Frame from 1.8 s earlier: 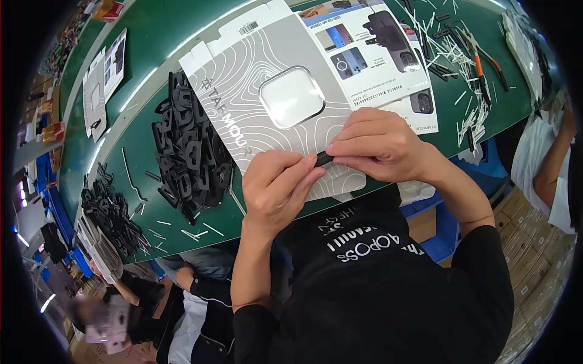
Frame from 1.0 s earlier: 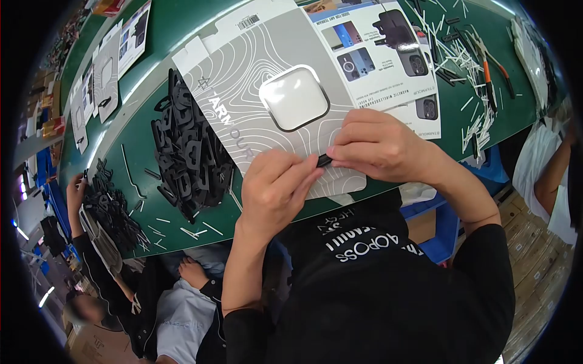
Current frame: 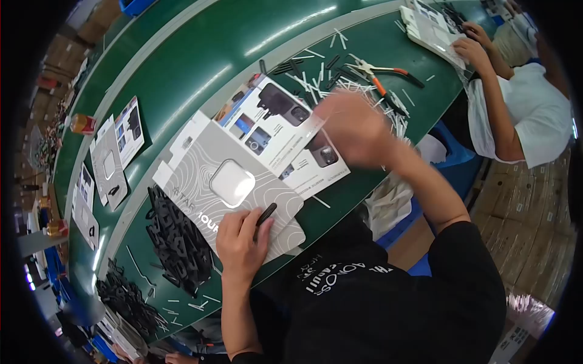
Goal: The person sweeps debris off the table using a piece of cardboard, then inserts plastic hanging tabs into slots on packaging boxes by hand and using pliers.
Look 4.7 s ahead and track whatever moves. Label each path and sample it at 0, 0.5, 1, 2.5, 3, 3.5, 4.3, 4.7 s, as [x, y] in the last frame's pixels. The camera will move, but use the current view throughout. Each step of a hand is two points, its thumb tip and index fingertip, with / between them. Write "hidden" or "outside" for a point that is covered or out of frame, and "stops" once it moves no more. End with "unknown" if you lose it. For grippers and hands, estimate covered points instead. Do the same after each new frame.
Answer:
flat gray printed packaging box: [246, 173] [243, 169] [232, 179] [250, 201] [245, 206] [151, 237] [90, 219] [90, 219]
flat gray printed packaging box: [314, 164] [314, 164] [314, 164] [314, 164] [314, 164] [314, 164] [314, 164] [240, 198]
orange-handled pliers: [378, 77] [375, 60] [342, 234] [325, 251] [325, 257] [403, 89] [388, 84] [388, 84]
black plastic hanging tab: [266, 214] [272, 203] [266, 213] [281, 233] [284, 233] [206, 301] [201, 54] [204, 43]
left hand: [267, 220]/[265, 216] [268, 212]/[267, 204] [262, 220]/[261, 217] [274, 236]/[273, 227] [281, 240]/[277, 232] [194, 296]/[187, 300] [95, 211]/[86, 196] [158, 299]/[154, 294]
right hand: [328, 138]/[325, 122] [385, 70]/[383, 58] [353, 255]/[343, 240] [339, 272]/[331, 244] [343, 277]/[337, 249] [409, 106]/[406, 77] [268, 278]/[239, 254] [265, 272]/[249, 260]

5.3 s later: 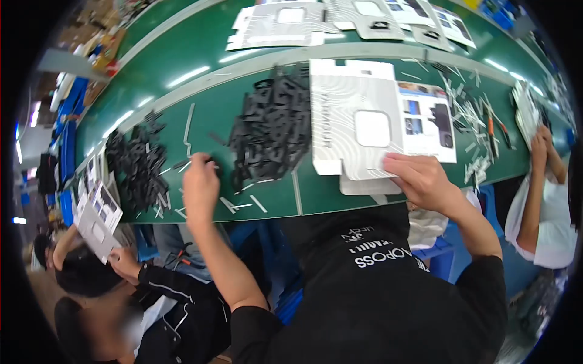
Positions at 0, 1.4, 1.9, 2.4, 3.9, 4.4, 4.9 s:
black plastic hanging tab: hidden hidden hidden hidden [404, 173] [381, 169] [385, 156]
thin black plastic backing strip: [210, 161] [379, 163] [376, 157] hidden [385, 156] [385, 156] hidden
left hand: [212, 166]/[209, 159] [364, 176]/[355, 165] [322, 167]/[323, 157] [455, 122]/[458, 122] [391, 171]/[400, 161] [390, 185]/[389, 175] [376, 166]/[380, 154]
right hand: [396, 176]/[389, 166] [393, 165]/[390, 153] [386, 160]/[384, 156] [380, 164]/[376, 157] [412, 167]/[410, 176] [402, 179]/[400, 187] [402, 163]/[399, 160]

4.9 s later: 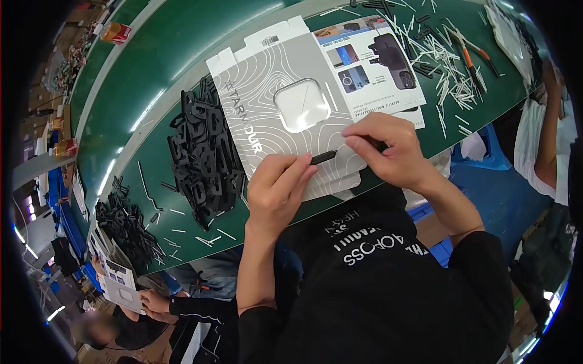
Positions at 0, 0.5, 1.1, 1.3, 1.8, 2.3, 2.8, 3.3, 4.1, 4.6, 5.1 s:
flat gray printed packaging box: [314, 98] [313, 99] [313, 98] [314, 95] [318, 93] [317, 96] [319, 94] [322, 77] [335, 87] stops
orange-handled pliers: [471, 54] [471, 54] [471, 54] [471, 54] [471, 54] [471, 54] [469, 38] [419, 179] [402, 169] [392, 180] [391, 177]
black plastic hanging tab: [322, 157] [323, 159] [324, 156] [331, 152] [332, 151] [322, 156] [329, 152] [345, 128] [359, 137] [351, 132] [355, 136]
left hand: [315, 172]/[312, 160] [318, 168]/[316, 158] [314, 164]/[313, 160] [320, 157]/[315, 156] [330, 158]/[329, 153] [321, 163]/[325, 155] [322, 158]/[328, 151] [339, 142]/[345, 134] [357, 145]/[360, 138] [359, 140]/[356, 132] [358, 141]/[355, 135]
right hand: [349, 156]/[344, 155] [340, 159]/[334, 152] [345, 156]/[341, 151] [346, 149]/[345, 146] [350, 149]/[346, 146] [470, 56]/[483, 38] [473, 50]/[477, 34] [431, 201]/[416, 188] [410, 189]/[403, 170] [407, 204]/[399, 182] [402, 202]/[399, 178]

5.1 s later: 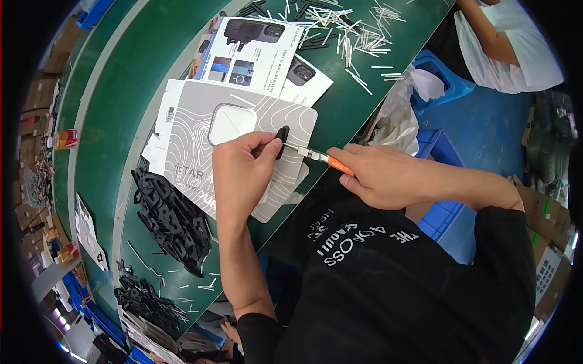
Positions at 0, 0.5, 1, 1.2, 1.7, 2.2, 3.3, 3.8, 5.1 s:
flat gray printed packaging box: [241, 109] [251, 111] [252, 114] [252, 113] [246, 113] [197, 117] [78, 200] stops
flat gray printed packaging box: [305, 80] [305, 80] [305, 80] [305, 80] [305, 80] [305, 80] [305, 80] [234, 134] [212, 144]
orange-handled pliers: [332, 161] [356, 150] [351, 157] [348, 160] [358, 159] [360, 33] [355, 33] stops
black plastic hanging tab: [281, 140] [305, 134] [299, 140] [296, 143] [292, 142] [218, 189] [85, 224] stops
left hand: [274, 146]/[272, 141] [301, 150]/[294, 146] [295, 151]/[296, 147] [295, 154]/[295, 148] [293, 149]/[289, 145] [206, 186]/[187, 193] [202, 252]/[197, 252] [155, 252]/[147, 245] [238, 217]/[232, 202]
right hand: [350, 181]/[340, 158] [381, 169]/[362, 153] [373, 173]/[362, 164] [372, 175]/[352, 153] [382, 176]/[365, 168] [367, 51]/[358, 24] [283, 209]/[250, 183] [277, 196]/[257, 183] [255, 206]/[231, 207]

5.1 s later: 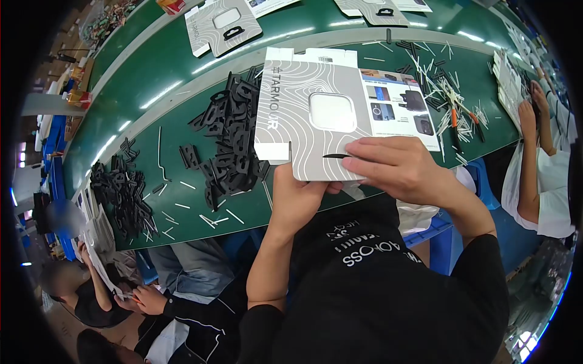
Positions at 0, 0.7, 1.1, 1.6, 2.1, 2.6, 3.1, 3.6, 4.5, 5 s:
black plastic hanging tab: hidden hidden hidden hidden hidden [251, 108] [361, 172] [367, 168] [366, 157] [365, 155]
thin black plastic backing strip: [336, 156] [341, 157] [346, 158] [357, 155] [358, 155] [358, 155] [366, 152] [366, 152] hidden hidden
left hand: [333, 173]/[335, 160] [242, 200]/[237, 197] [231, 179]/[224, 170] [255, 137]/[254, 128] [243, 115]/[244, 109] [265, 104]/[271, 100] [366, 179]/[370, 162] [355, 173]/[360, 163] [360, 165]/[360, 156] [358, 163]/[359, 157]
right hand: [367, 173]/[356, 160] [348, 158]/[344, 153] [352, 157]/[351, 154] [365, 154]/[363, 150] unknown

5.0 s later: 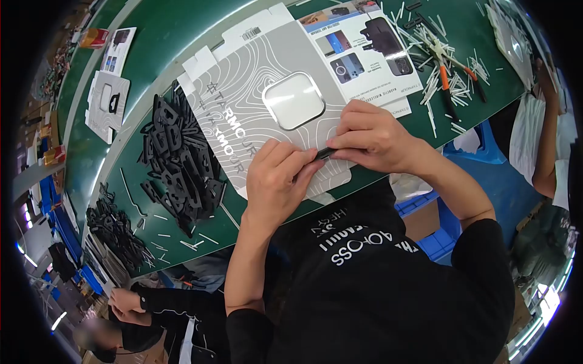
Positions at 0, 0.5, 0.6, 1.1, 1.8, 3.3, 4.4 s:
flat gray printed packaging box: [306, 94] [303, 90] [304, 91] [307, 90] [302, 80] [311, 90] [314, 89]
orange-handled pliers: [454, 73] [454, 73] [454, 73] [451, 65] [407, 196] [391, 201] [407, 211]
black plastic hanging tab: [323, 153] [323, 152] [324, 153] [334, 149] [336, 153] [344, 165] [348, 169]
left hand: [317, 164]/[315, 158] [314, 161]/[312, 160] [315, 162]/[314, 162] [325, 156]/[329, 148] [327, 160]/[331, 154] [335, 170]/[337, 159] [350, 174]/[350, 163]
right hand: [339, 153]/[337, 147] [342, 146]/[346, 143] [350, 145]/[352, 140] [458, 80]/[467, 60] [413, 224]/[402, 192] [395, 232]/[393, 210] [420, 243]/[412, 219]

